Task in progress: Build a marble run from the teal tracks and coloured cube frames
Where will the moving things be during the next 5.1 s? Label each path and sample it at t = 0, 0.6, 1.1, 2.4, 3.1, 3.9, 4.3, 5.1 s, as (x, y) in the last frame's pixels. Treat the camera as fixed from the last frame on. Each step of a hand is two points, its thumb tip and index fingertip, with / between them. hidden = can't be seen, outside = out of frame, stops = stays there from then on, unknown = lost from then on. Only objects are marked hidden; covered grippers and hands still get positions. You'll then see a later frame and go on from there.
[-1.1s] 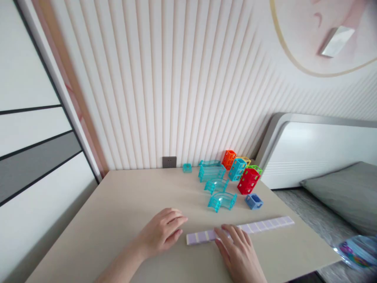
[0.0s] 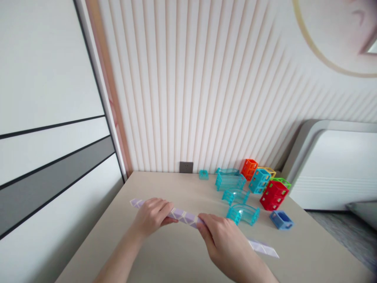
lilac snake puzzle: (191, 220) (180, 188) (199, 163) (203, 145) (194, 172) (183, 155) (185, 171) (175, 172)
left hand: (178, 221)/(172, 209) (165, 189)/(162, 180) (194, 160)/(194, 169) (187, 161)/(189, 161) (192, 180)/(188, 180) (152, 150)/(152, 148) (177, 171)/(189, 168) (184, 176)/(178, 176)
right hand: (199, 223)/(201, 234) (190, 178)/(187, 196) (207, 164)/(208, 160) (214, 155)/(208, 157) (197, 172)/(194, 174) (180, 176)/(173, 179) (184, 174)/(181, 184) (193, 178)/(190, 170)

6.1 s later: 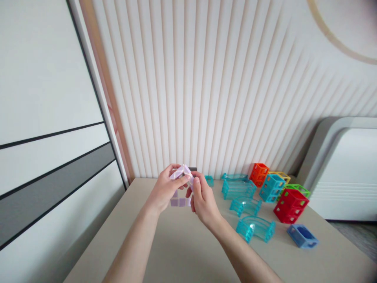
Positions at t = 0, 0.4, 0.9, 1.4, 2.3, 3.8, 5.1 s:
lilac snake puzzle: (183, 175) (174, 173) (168, 181) (164, 187) (158, 195) stops
curved teal track: (256, 228) (256, 228) (256, 228) (256, 228) (256, 228) (196, 212) (162, 209)
curved teal track: hidden hidden hidden hidden hidden (246, 216) (185, 273)
straight teal track: hidden hidden hidden hidden hidden (240, 188) (243, 195)
left hand: (191, 175)/(185, 169) (180, 173)/(176, 164) (166, 171)/(163, 169) unknown
right hand: (194, 176)/(187, 176) (190, 177)/(182, 190) (190, 178)/(184, 185) (180, 195)/(176, 195) (244, 224)/(239, 220) (239, 210)/(242, 195) (228, 195)/(224, 186)

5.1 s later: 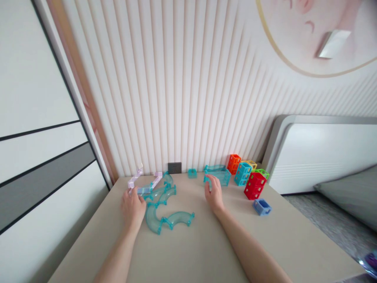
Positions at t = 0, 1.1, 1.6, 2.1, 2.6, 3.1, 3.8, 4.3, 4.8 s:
curved teal track: (147, 197) (138, 202) stops
curved teal track: (154, 221) (154, 221) (154, 221) (161, 228) (146, 233) stops
straight teal track: (217, 179) (177, 183) (171, 184) stops
straight teal track: (218, 175) (198, 185) (197, 185) (191, 188) (189, 191) (193, 184) (179, 182) stops
small teal square piece: (193, 173) (193, 173) (193, 173) (193, 173) (193, 173) (193, 173) (193, 173) (189, 178) (171, 190)
left hand: (139, 193)/(139, 187) (170, 199)/(173, 195) (170, 200)/(174, 192) (157, 194)/(158, 194) (163, 198)/(168, 190) (166, 201)/(171, 197) (165, 201)/(169, 197) (168, 200)/(169, 187) (165, 195)/(166, 182)
right hand: (207, 182)/(205, 175) (195, 195)/(190, 184) (196, 194)/(190, 185) (202, 191)/(199, 182) (198, 190)/(195, 183) (198, 188)/(199, 183) (194, 181)/(193, 175) (186, 181)/(189, 181) (170, 195)/(172, 192)

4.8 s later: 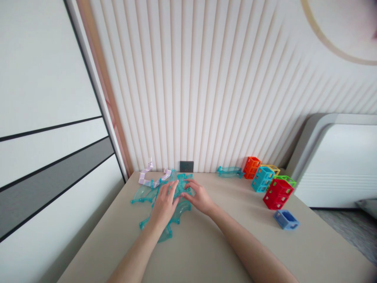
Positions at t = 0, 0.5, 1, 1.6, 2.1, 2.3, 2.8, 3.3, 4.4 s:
straight teal track: (230, 172) (230, 172) (237, 171) (219, 171) (172, 182) (163, 193) (133, 181) (140, 199) (137, 226)
small teal square piece: (183, 189) (127, 185) (126, 190) (132, 189) stops
red cube frame: (281, 186) (281, 186) (281, 186) (281, 186) (281, 186) (281, 186) (281, 186) (281, 186) (235, 183)
red cube frame: (277, 195) (277, 195) (277, 195) (277, 195) (277, 195) (277, 195) (277, 195) (277, 195) (234, 192)
red cube frame: (273, 204) (273, 204) (273, 204) (273, 204) (273, 204) (273, 204) (273, 204) (273, 204) (232, 201)
left hand: (177, 194)/(178, 181) (135, 179)/(131, 181) (130, 187)/(128, 187) (134, 184)/(132, 181) (165, 195)/(168, 185) (162, 195)/(166, 189) (141, 184)/(140, 175) (137, 198)/(142, 187) (132, 228)/(138, 205)
right hand: (182, 194)/(184, 191) (191, 187)/(191, 182) (222, 178)/(221, 169) (212, 178)/(208, 167) (176, 202)/(174, 189) (169, 206)/(171, 195) (181, 186)/(185, 188) (196, 196)/(192, 191) (230, 195)/(244, 178)

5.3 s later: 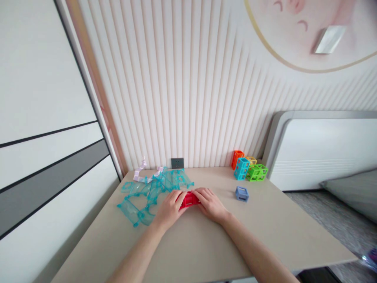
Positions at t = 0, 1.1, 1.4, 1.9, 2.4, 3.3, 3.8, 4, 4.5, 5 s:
red cube frame: (182, 201) (180, 207) (177, 206) (133, 182) stops
red cube frame: (189, 200) (189, 206) (187, 204) (176, 170) stops
red cube frame: (196, 198) (189, 184) stops
periwinkle blue cube frame: (242, 193) (242, 193) (242, 193) (242, 193) (242, 193) (200, 177) (161, 174) (167, 185) stops
green double cube frame: (259, 171) (259, 171) (259, 171) (259, 171) (259, 171) (259, 171) (259, 171) (259, 171) (253, 169) (250, 174)
left hand: (186, 202)/(190, 191) (188, 211)/(188, 198) (184, 211)/(183, 196) (138, 176)/(135, 180) (141, 179)/(136, 176) (161, 190)/(162, 189) (159, 191)/(161, 191) (161, 192)/(162, 192) (171, 200)/(173, 200) (174, 205)/(180, 202)
right hand: (197, 202)/(189, 191) (198, 197)/(193, 188) (191, 208)/(188, 194) (176, 173)/(178, 166) (190, 174)/(189, 168) (206, 182)/(201, 177) (165, 168)/(162, 167) (189, 161)/(187, 157) (254, 167)/(259, 159) (256, 177)/(254, 170)

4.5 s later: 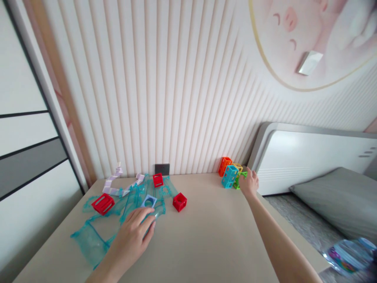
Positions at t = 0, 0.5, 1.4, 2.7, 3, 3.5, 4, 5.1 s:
green double cube frame: (242, 178) (239, 183) (190, 197) (165, 209) (152, 204) (122, 192) (126, 199) (126, 204)
green cube frame: hidden hidden hidden (164, 232) (162, 229) (162, 229) (168, 223) (162, 217)
green cube frame: hidden hidden hidden (177, 217) (176, 218) (178, 215) (182, 207) (170, 197)
left hand: (153, 222)/(156, 220) (157, 228)/(165, 223) (172, 229)/(172, 208) (158, 221)/(166, 211) (154, 214)/(153, 213) (126, 199)/(122, 193) (126, 199)/(123, 197) (126, 202)/(118, 209)
right hand: (243, 176)/(247, 167) (244, 186)/(242, 178) (195, 202)/(193, 192) (173, 212)/(169, 208) (174, 211)/(170, 207) (177, 207)/(173, 206) (188, 196)/(178, 201) (167, 192)/(167, 189)

